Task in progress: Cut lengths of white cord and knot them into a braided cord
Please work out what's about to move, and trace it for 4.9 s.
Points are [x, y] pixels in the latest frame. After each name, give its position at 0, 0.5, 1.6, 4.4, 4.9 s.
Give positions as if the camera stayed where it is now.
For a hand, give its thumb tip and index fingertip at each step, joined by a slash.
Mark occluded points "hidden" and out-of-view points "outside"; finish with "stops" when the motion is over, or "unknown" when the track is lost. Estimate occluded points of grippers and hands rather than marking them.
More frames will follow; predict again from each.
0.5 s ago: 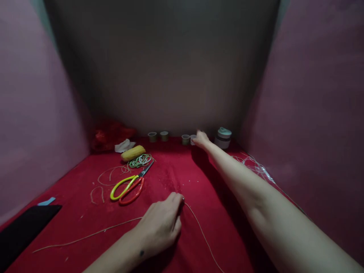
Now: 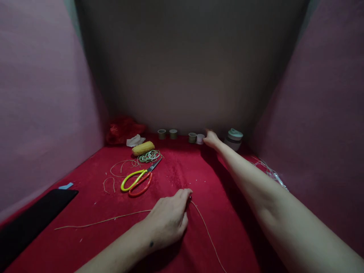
spool of white cord: [200, 139] [204, 136] [250, 221] [252, 175] [249, 179]
length of white cord: hidden hidden [226, 214] [176, 159] [173, 173]
left hand: [185, 210]/[193, 196] [184, 213]/[193, 191] [220, 217]/[215, 227] unknown
right hand: [203, 137]/[203, 129] [202, 135]/[203, 134] [263, 232]/[234, 196] [259, 169]/[254, 163] [253, 173]/[249, 166]

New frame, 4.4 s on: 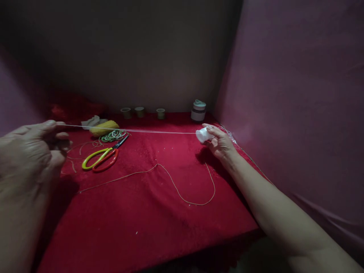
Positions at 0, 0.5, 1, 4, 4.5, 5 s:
spool of white cord: [204, 135] [201, 138] [199, 139] [218, 137] [217, 140] [216, 144]
length of white cord: [134, 130] [128, 141] [129, 169] [120, 182] [107, 184] [95, 193]
right hand: [208, 129]/[206, 126] [202, 132]/[202, 128] [201, 133]/[201, 131] [217, 128]/[217, 133] [209, 142]/[206, 136] [66, 205]/[55, 173]

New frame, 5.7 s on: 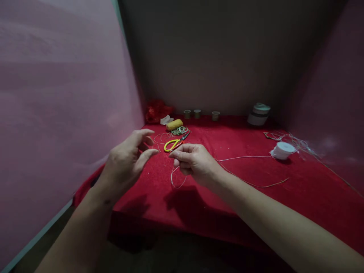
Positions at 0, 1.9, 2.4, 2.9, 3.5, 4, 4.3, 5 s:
thin tan cord: [177, 165] [223, 143] [217, 184] [219, 181] [229, 186] [232, 196] [232, 209] [230, 211]
length of white cord: [173, 173] [213, 137] [216, 185] [226, 184] [264, 190] [267, 198] [265, 211] [262, 211]
right hand: [172, 153]/[176, 157] [263, 151]/[262, 155] [251, 191]/[249, 196] [253, 189]/[248, 194] [270, 191]/[263, 199] [289, 172]/[294, 169] [292, 170]/[295, 165] [286, 159]/[283, 152]

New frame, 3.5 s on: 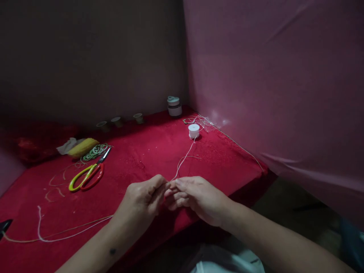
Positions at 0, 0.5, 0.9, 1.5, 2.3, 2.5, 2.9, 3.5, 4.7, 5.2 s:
scissors with yellow and red handles: [90, 172] [90, 172] [90, 172] [90, 172] [90, 172] [90, 172] [90, 172] [90, 172] [90, 172] [128, 162]
thin tan cord: [168, 184] [179, 188] [184, 197] [184, 200] [176, 190] [183, 194] [183, 194] [186, 200] [185, 232] [186, 231]
length of white cord: [170, 183] [181, 185] [186, 194] [185, 195] [179, 187] [185, 188] [184, 190] [187, 195] [193, 237] [191, 237]
left hand: [168, 187]/[163, 201] [173, 191]/[170, 206] [171, 203]/[177, 214] [168, 207]/[179, 217] [170, 201]/[169, 213] [175, 203]/[181, 208] [172, 202]/[174, 216] [170, 211]/[180, 219] [133, 182]/[136, 183] unknown
right hand: [174, 181]/[170, 193] [195, 151]/[194, 148] [198, 148]/[197, 144] [196, 140]/[193, 136] [208, 190]/[199, 200] [185, 182]/[177, 186] [197, 149]/[195, 147] [199, 144]/[199, 140] stops

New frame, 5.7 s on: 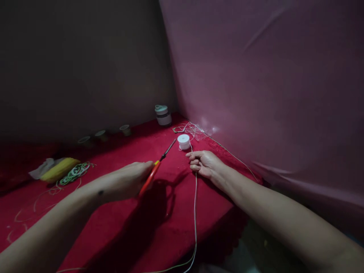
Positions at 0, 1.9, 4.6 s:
scissors with yellow and red handles: [155, 168] [97, 175] [79, 188]
thin tan cord: [192, 256] [178, 270] hidden
length of white cord: [195, 256] outside hidden
left hand: [153, 181]/[150, 184] [114, 180]/[110, 185] unknown
right hand: [190, 158]/[189, 154] [196, 154]/[195, 150] unknown

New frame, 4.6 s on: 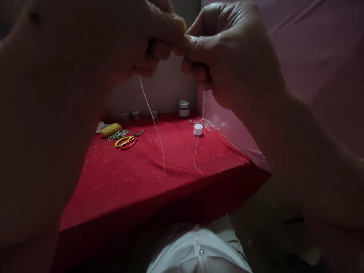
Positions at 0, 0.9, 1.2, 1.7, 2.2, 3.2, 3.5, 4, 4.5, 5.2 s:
thin tan cord: [204, 114] [165, 107] [165, 115] [166, 122] [169, 122] [168, 128] [171, 130] [173, 132] stops
length of white cord: [148, 105] [165, 107] [164, 114] [166, 122] [169, 120] [168, 126] [171, 130] [173, 132] stops
right hand: [177, 47]/[189, 48] [166, 105]/[165, 111] [169, 117]/[166, 125] [167, 123]/[169, 131] [169, 121]/[171, 130] [170, 128]/[172, 131] [173, 130]/[173, 131] [174, 132]/[177, 135] [173, 132]/[176, 136] [173, 133]/[178, 139]

